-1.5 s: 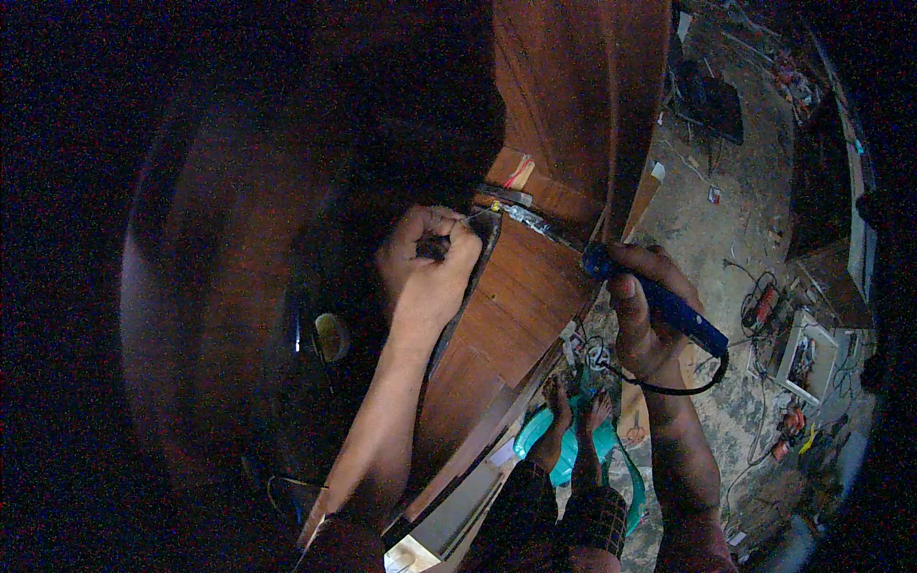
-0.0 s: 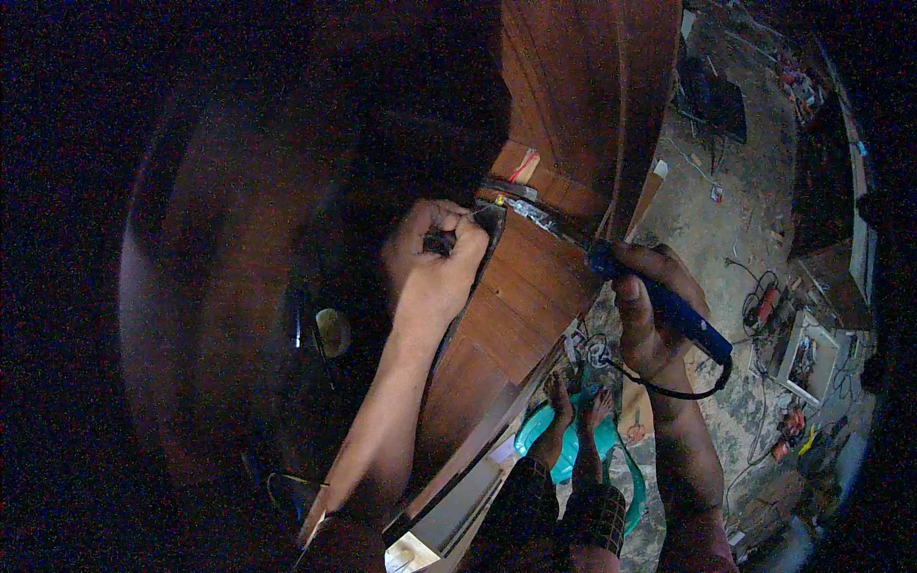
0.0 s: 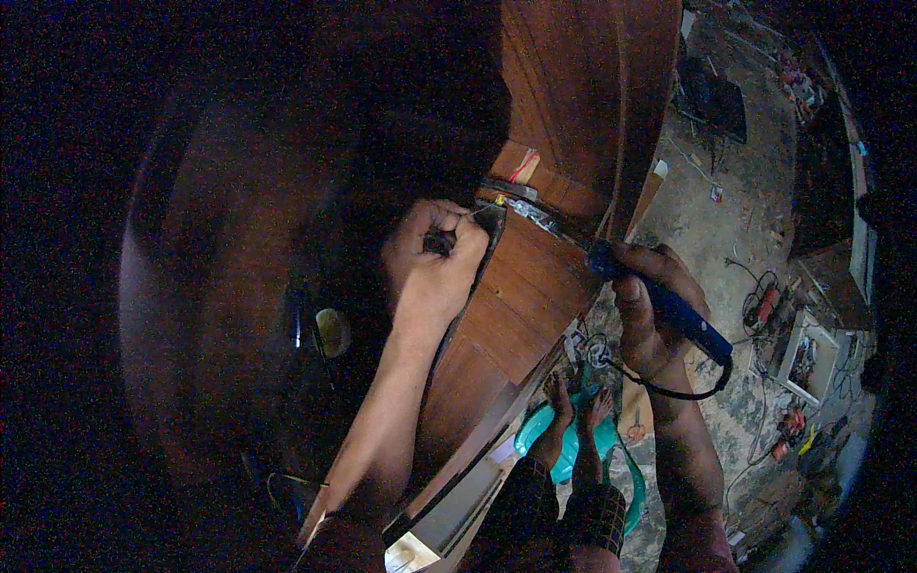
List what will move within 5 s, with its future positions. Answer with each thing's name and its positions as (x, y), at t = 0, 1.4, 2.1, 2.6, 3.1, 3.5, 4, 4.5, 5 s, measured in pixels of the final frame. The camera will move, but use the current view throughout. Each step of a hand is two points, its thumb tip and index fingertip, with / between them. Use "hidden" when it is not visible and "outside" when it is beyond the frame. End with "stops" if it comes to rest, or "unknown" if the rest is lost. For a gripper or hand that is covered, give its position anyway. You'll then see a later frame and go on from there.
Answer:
right hand: (618, 277)/(617, 257) (627, 271)/(624, 251) (627, 266)/(624, 244) (629, 265)/(624, 246) (627, 266)/(626, 240) (630, 263)/(626, 239) (617, 276)/(615, 256) stops

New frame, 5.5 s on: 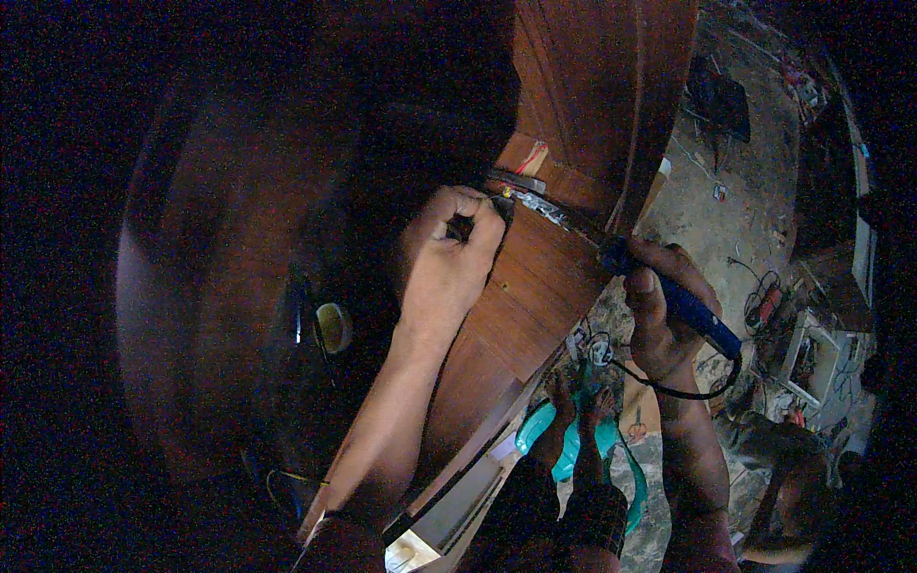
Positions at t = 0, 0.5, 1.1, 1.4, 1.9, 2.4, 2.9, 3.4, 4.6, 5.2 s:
thin solder wire: (491, 198) (496, 198) (488, 202) (490, 204) (491, 204) (490, 205) (482, 202) (478, 212) (481, 206) (480, 202)
left hand: (491, 207)/(482, 211) (500, 211)/(495, 218) (488, 215)/(482, 221) (492, 217)/(485, 223) (493, 218)/(487, 222) (490, 218)/(484, 221) (478, 209)/(471, 208) (469, 221)/(463, 216) (472, 212)/(467, 210) (475, 210)/(465, 210)
right hand: (637, 269)/(633, 245) (631, 274)/(630, 249) (625, 280)/(627, 255) (623, 284)/(625, 258) (630, 288)/(628, 264) (628, 284)/(628, 260) (631, 280)/(628, 257) (657, 284)/(645, 258) (649, 272)/(641, 255) (647, 270)/(637, 254)

